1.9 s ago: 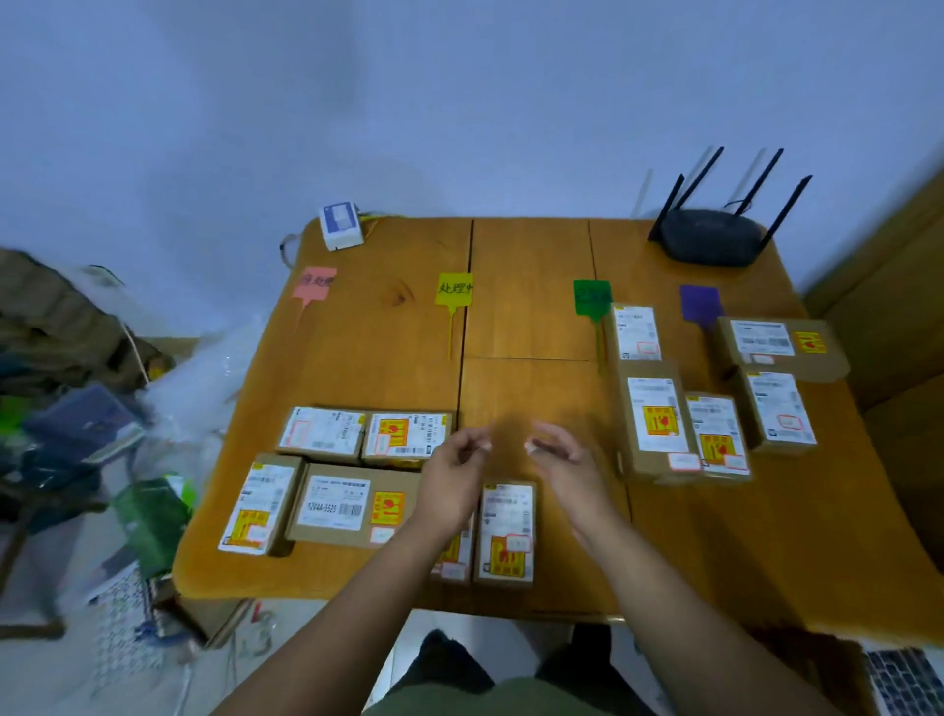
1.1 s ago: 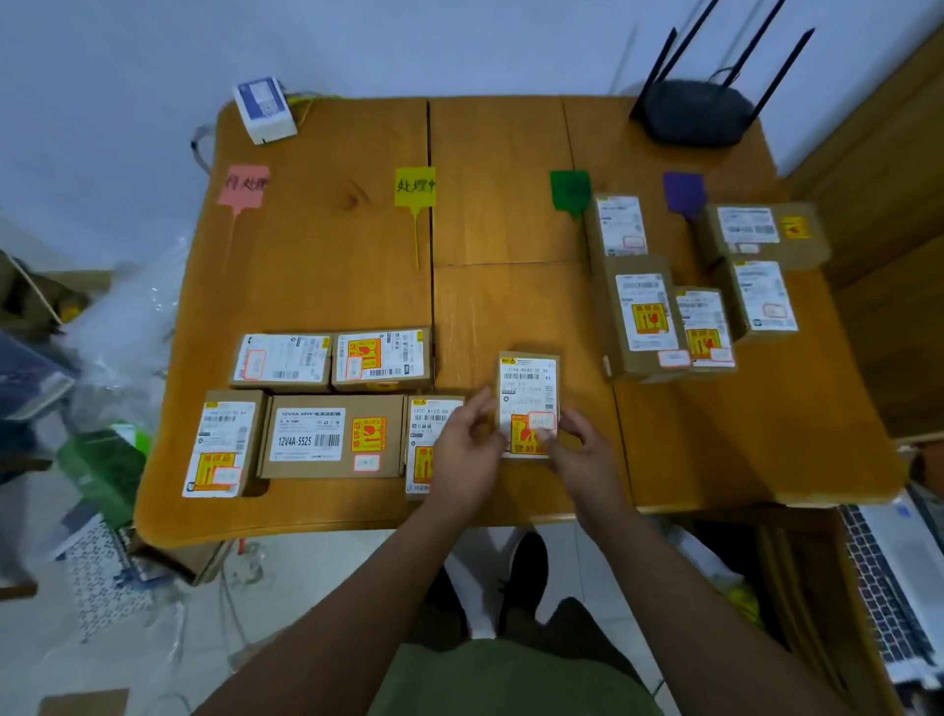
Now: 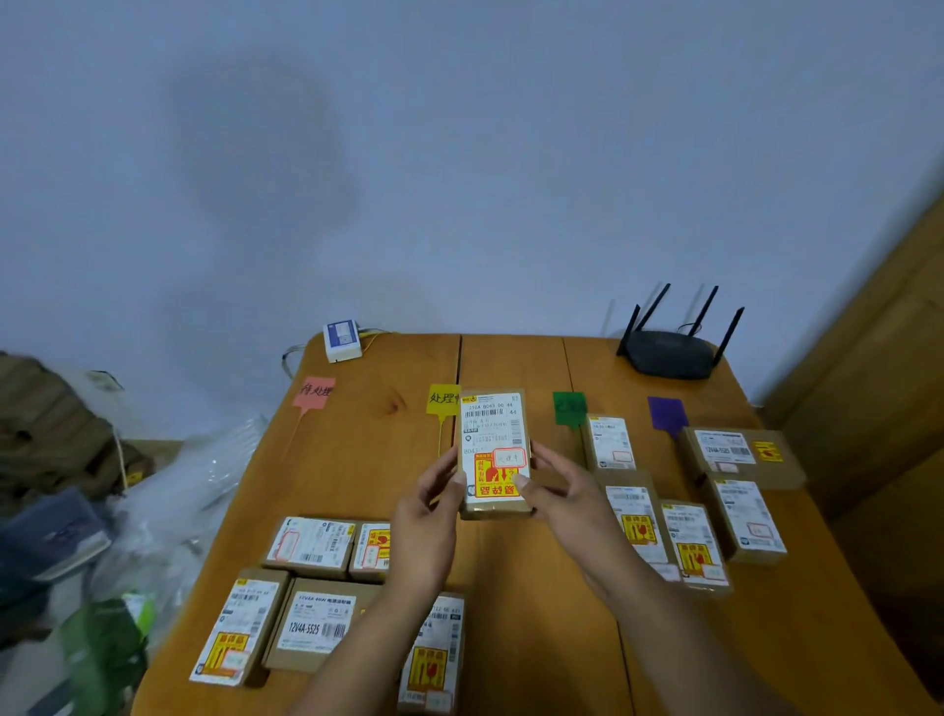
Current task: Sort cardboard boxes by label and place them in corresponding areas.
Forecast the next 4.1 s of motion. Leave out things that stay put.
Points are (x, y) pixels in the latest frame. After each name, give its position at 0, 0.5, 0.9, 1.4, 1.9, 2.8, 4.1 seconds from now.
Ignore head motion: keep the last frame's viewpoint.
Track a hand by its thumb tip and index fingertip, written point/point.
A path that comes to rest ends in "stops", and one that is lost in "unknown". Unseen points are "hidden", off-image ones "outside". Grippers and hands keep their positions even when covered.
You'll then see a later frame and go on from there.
small cardboard box with yellow fragile sticker: (494, 450) (467, 456) (461, 433) stops
small cardboard box with yellow fragile sticker: (434, 652) (434, 652) (434, 652) (434, 652) (437, 654) (462, 453) (515, 463)
left hand: (463, 478)/(460, 449) (445, 470)/(447, 451) (448, 451)/(446, 437) (434, 465)/(427, 446) (422, 621)/(423, 594) (415, 483)/(411, 436) (475, 478)/(475, 449)
right hand: (512, 478)/(525, 439) (476, 473)/(490, 454) (471, 444)/(471, 438) (473, 454)/(494, 446) (467, 616)/(484, 592) (481, 486)/(488, 448) (527, 479)/(538, 446)

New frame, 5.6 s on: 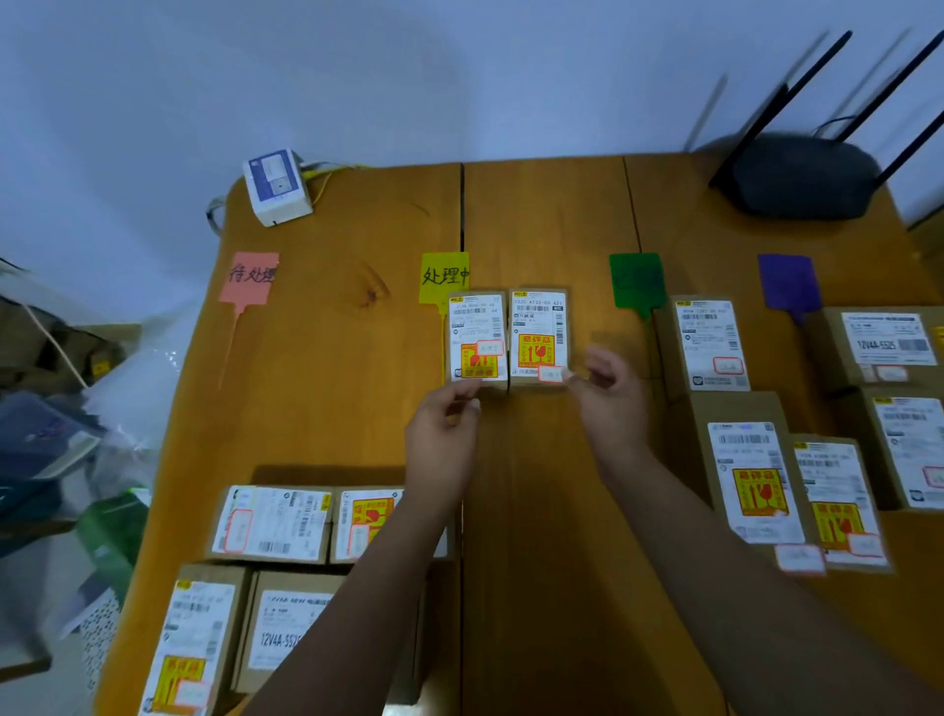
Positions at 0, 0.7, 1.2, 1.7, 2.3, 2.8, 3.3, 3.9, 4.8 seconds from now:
small cardboard box with yellow fragile sticker: (376, 524) (394, 526) (457, 512) hidden hidden outside outside (239, 429) (261, 335)
left hand: (466, 405)/(476, 388) (388, 576)/(373, 482) (495, 592)/(408, 493) unknown
right hand: (559, 378)/(578, 354) (446, 526)/(463, 501) (492, 511)/(547, 431) unknown

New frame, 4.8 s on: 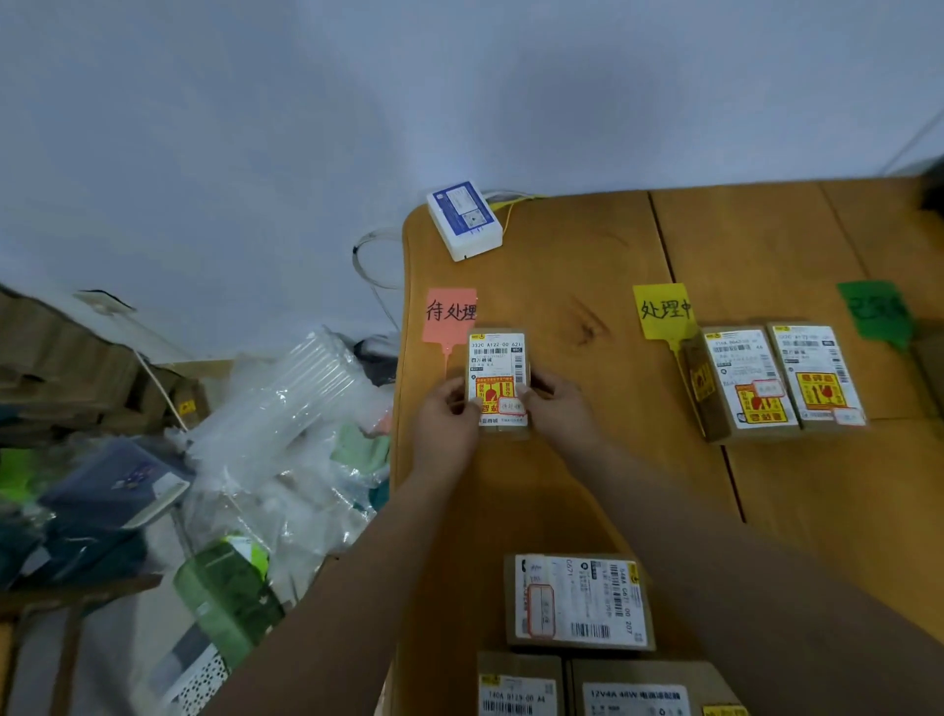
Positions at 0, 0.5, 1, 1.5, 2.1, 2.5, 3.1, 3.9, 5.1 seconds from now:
small cardboard box with white label: (580, 601) (580, 601) (580, 601) (581, 602) (597, 561) outside outside outside outside
small cardboard box with yellow fragile sticker: (519, 688) (519, 688) (519, 688) outside (522, 681) (698, 636) outside outside (908, 672)
left hand: (474, 400)/(470, 381) (499, 440)/(474, 407) (635, 715)/(609, 662) outside/(489, 665) outside/(509, 645) outside/(731, 584) outside outside outside
right hand: (517, 389)/(521, 374) (588, 438)/(598, 402) (803, 706)/(770, 603) (632, 665)/(648, 533) (643, 656)/(666, 531) outside unknown

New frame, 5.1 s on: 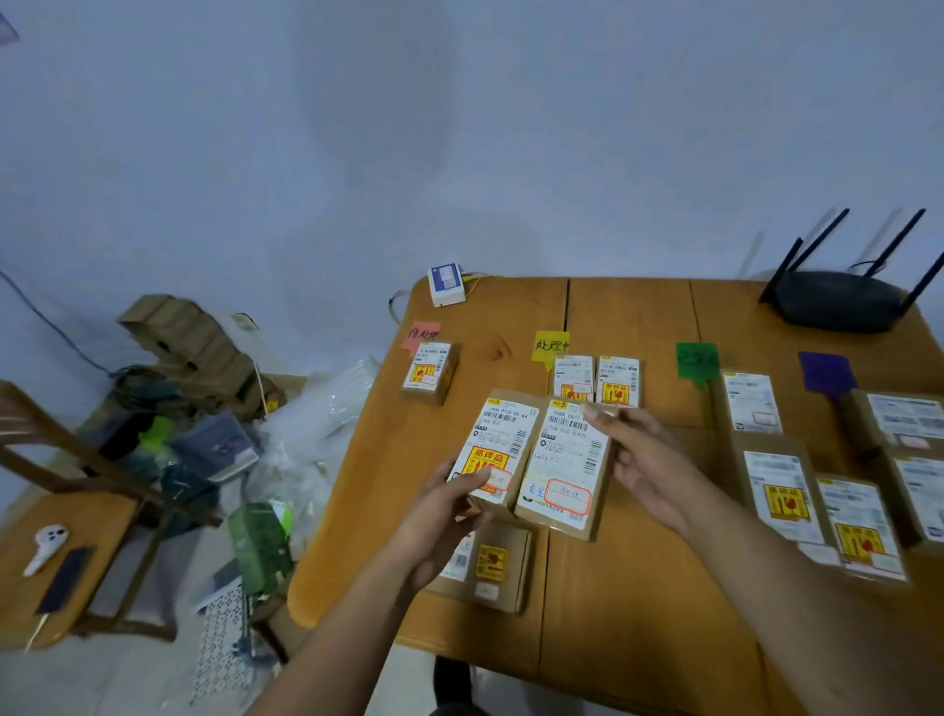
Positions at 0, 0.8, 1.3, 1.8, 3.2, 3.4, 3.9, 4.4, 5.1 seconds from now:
small cardboard box with white label: (565, 466) (498, 435) (513, 430) (461, 420) (410, 433) stops
small cardboard box with yellow fragile sticker: (496, 449) (461, 396) (461, 375) stops
wide flat cardboard power adapter box: (481, 562) (481, 562) (481, 562) (481, 562) (481, 562) (481, 562) (482, 554) (497, 380) (504, 375)
left hand: (492, 481)/(489, 466) (453, 401)/(434, 420) (459, 385)/(446, 402) (431, 391)/(439, 389) (364, 466)/(370, 474) (385, 502)/(389, 515) (419, 550)/(424, 553) (391, 402)/(402, 394) (404, 398)/(415, 389)
right hand: (586, 417)/(596, 408) (489, 381)/(526, 389) (508, 374)/(540, 383) (457, 369)/(481, 385) (461, 455)/(472, 453) (508, 505)/(525, 501) (530, 564)/(540, 558) (592, 415)/(598, 398) (597, 399)/(605, 383)

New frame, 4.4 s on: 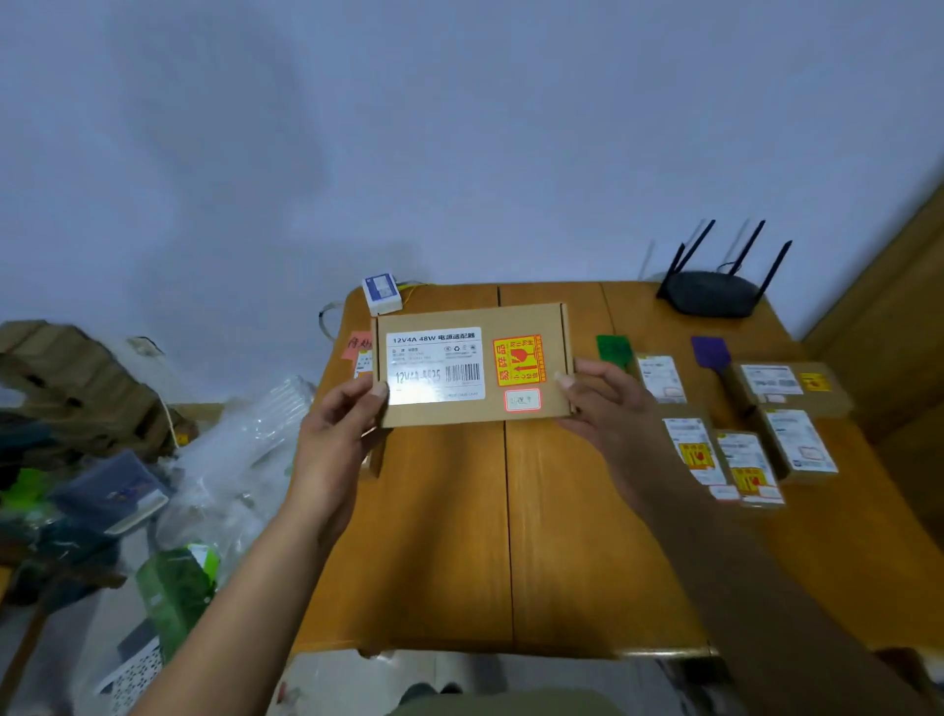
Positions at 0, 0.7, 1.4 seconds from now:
wide flat cardboard power adapter box: (472, 365) (474, 358) (444, 440)
left hand: (379, 391)/(384, 384) (388, 388)/(395, 380) (376, 469)/(379, 462)
right hand: (563, 382)/(567, 368) (565, 369)/(567, 357) (509, 443)/(515, 435)

